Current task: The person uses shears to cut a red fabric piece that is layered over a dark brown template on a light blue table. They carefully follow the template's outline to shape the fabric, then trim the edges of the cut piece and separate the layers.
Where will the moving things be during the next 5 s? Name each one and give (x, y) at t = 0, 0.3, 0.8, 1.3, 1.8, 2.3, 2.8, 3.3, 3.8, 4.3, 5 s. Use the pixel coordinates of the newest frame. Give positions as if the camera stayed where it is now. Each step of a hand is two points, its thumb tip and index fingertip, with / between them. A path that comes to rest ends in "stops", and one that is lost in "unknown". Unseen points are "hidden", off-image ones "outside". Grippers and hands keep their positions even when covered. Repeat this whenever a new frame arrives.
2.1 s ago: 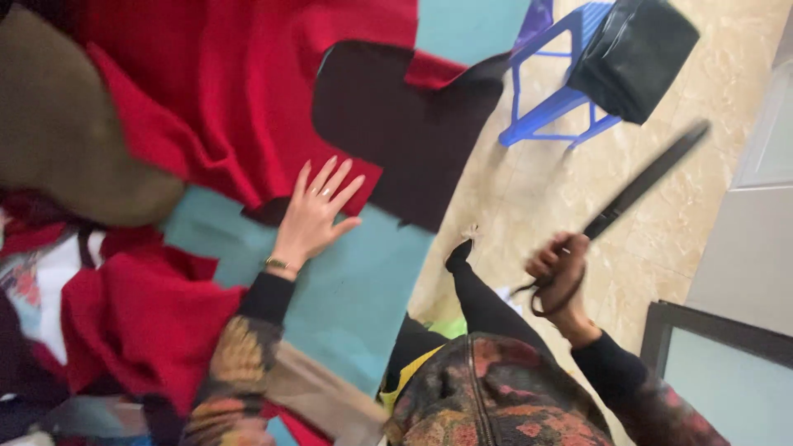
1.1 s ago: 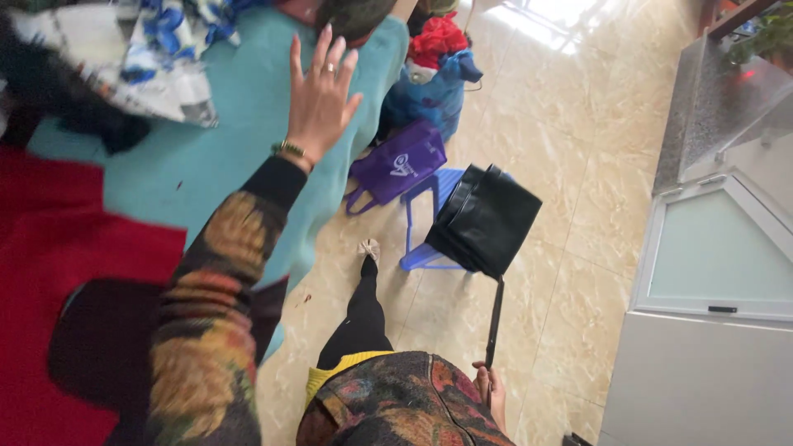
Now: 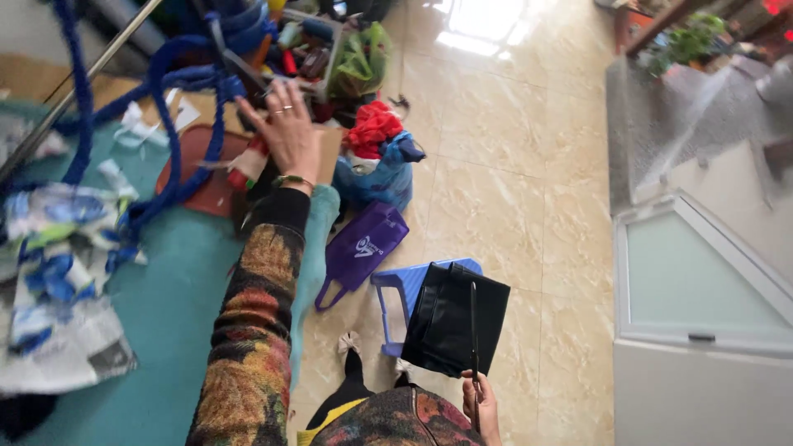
large tailor's shears: (475, 362) (460, 342) (374, 419) outside outside outside outside outside outside outside outside
left hand: (321, 132)/(295, 86) (359, 283)/(352, 264) outside outside outside outside outside outside outside outside outside
right hand: (467, 380)/(462, 376) (461, 369)/(453, 361) (391, 441)/(379, 429) outside outside outside outside outside outside outside outside

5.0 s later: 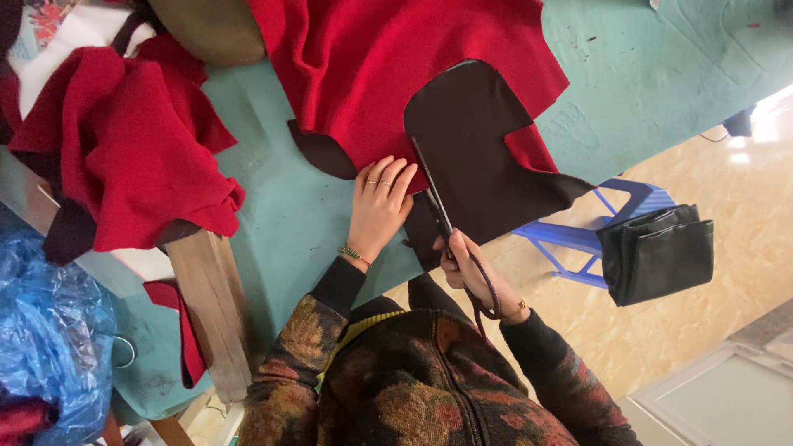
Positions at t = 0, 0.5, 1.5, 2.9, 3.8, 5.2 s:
large tailor's shears: (446, 229) (435, 219) (387, 201) (365, 182) (360, 181) outside
large red fabric garment panel: (396, 47) (396, 47) (386, 39) (388, 31) (391, 29) (404, 14)
U-shaped brown and red fabric piece: (322, 151) (322, 151) (300, 133) (303, 132) (304, 131) (310, 162)
brown and red fabric offcut: (483, 161) (483, 161) (483, 161) (483, 161) (483, 161) (754, 85)
left hand: (405, 187)/(415, 165) (394, 174)/(401, 159) (365, 144)/(360, 138) (363, 138)/(357, 130) (365, 138)/(359, 132) (491, 99)/(483, 44)
right hand: (457, 229)/(437, 246) (445, 222)/(425, 239) (396, 208)/(367, 221) (362, 184)/(339, 196) (358, 177)/(333, 193) outside

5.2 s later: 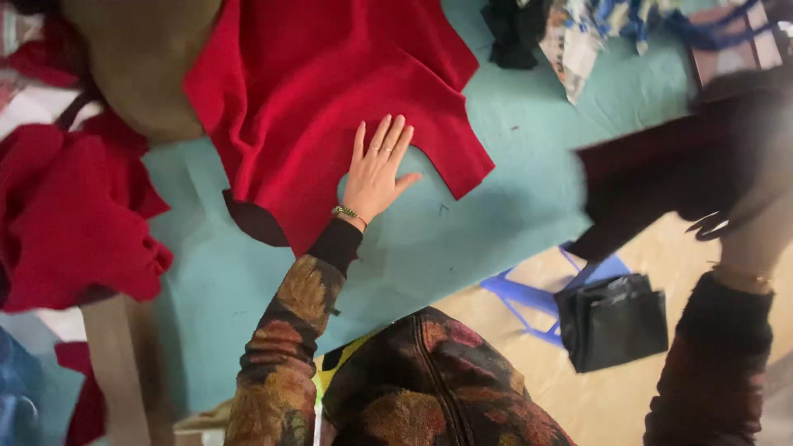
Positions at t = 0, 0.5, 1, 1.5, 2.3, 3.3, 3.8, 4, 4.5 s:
large tailor's shears: (719, 221) (557, 101) (483, 106) (523, 115) (543, 114) (550, 126) stops
large red fabric garment panel: (335, 87) (335, 87) (335, 87) (335, 87) (336, 97) (378, 67) (382, 74) (387, 73) (387, 62)
brown and red fabric offcut: (669, 167) (614, 82) stops
left hand: (420, 171)/(409, 124) (423, 230)/(404, 192) (315, 245)/(291, 251) (312, 243)/(298, 254) (284, 208)/(280, 217) (359, 101)/(334, 112) (346, 105)/(332, 95) (333, 110)/(306, 67) (309, 73)/(330, 15)
right hand: (732, 196)/(708, 226) (541, 126)/(556, 114) (470, 129)/(482, 127) (512, 141)/(533, 126) (536, 146)/(541, 120) (481, 125)/(483, 119) (470, 157)/(477, 140) (471, 157)/(477, 137) (469, 157)/(473, 145)

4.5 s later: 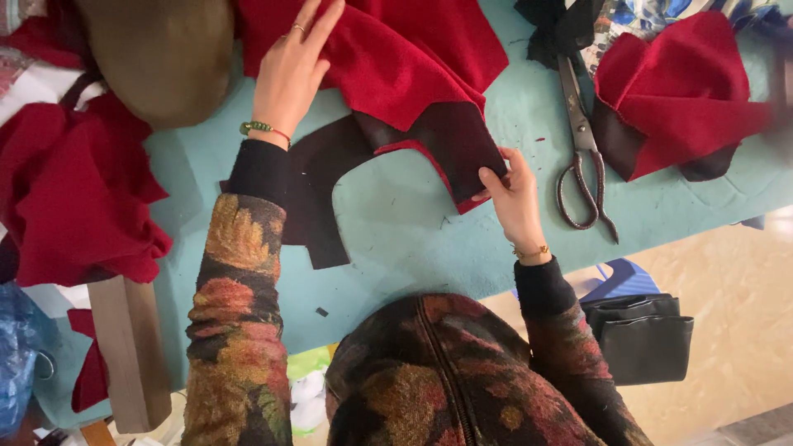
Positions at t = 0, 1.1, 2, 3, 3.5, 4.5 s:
large red fabric garment panel: (403, 56) (428, 64) (424, 73) (422, 78) (424, 77) (421, 71)
left hand: (315, 64)/(338, 2) (373, 19)/(379, 7) (374, 108)/(352, 111) (372, 116)/(360, 108) (403, 132)/(410, 134) (411, 173)/(416, 127)
right hand: (482, 171)/(490, 158) (481, 189)/(491, 169) (489, 165)/(497, 149) (491, 169)/(498, 151) (458, 160)/(437, 150) (533, 185)/(545, 159)

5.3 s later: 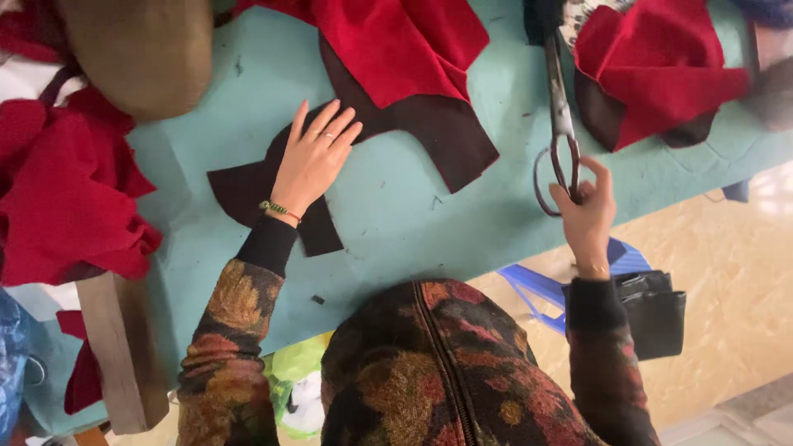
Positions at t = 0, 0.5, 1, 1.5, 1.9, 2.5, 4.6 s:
large tailor's shears: (561, 130) (606, 193) (469, 208) (438, 170) (438, 171) (435, 169) (524, 197)
large red fabric garment panel: (403, 52) (403, 52) (396, 41) (397, 41) (396, 43) (397, 43) (331, 17)
U-shaped brown and red fabric piece: (316, 167) (296, 195) (283, 162) (270, 154) (272, 152) (276, 150) (323, 136)
left hand: (354, 143)/(362, 123) (363, 123)/(350, 128) (367, 121)/(367, 116) (369, 114)/(369, 109) (368, 114)/(368, 110) (370, 118)/(368, 111) (138, 39)/(94, 16)
right hand: (556, 192)/(579, 163) (583, 251)/(582, 216) (516, 227)/(466, 240) (437, 218)/(455, 160) (438, 216)/(454, 159) (438, 217)/(452, 162) (508, 215)/(536, 186)

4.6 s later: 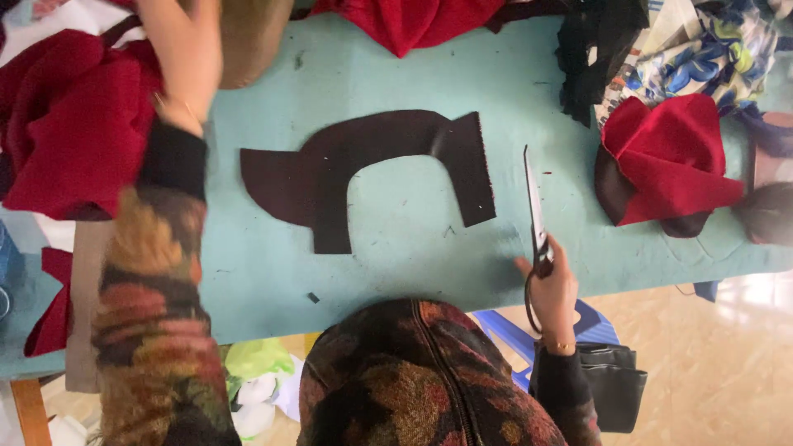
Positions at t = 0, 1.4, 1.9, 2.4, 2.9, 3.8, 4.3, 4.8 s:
large tailor's shears: (539, 245) (476, 232) stops
U-shaped brown and red fabric piece: (365, 142) (393, 98) (386, 251) (321, 229) (342, 243) (345, 238) stops
left hand: (225, 10)/outside (255, 141)/(260, 143) (313, 264)/(310, 268) (299, 263)/(299, 263) (315, 230)/(295, 223) (326, 190)/(310, 186) (317, 197)/(297, 170) (320, 206)/(295, 174)
right hand: (516, 259)/(546, 238) (509, 137)/(518, 129) (493, 258)/(483, 241) (340, 263)/(310, 259) (382, 260)/(399, 256) (391, 248)/(395, 244) (402, 241)/(400, 227) (406, 253)/(417, 254)

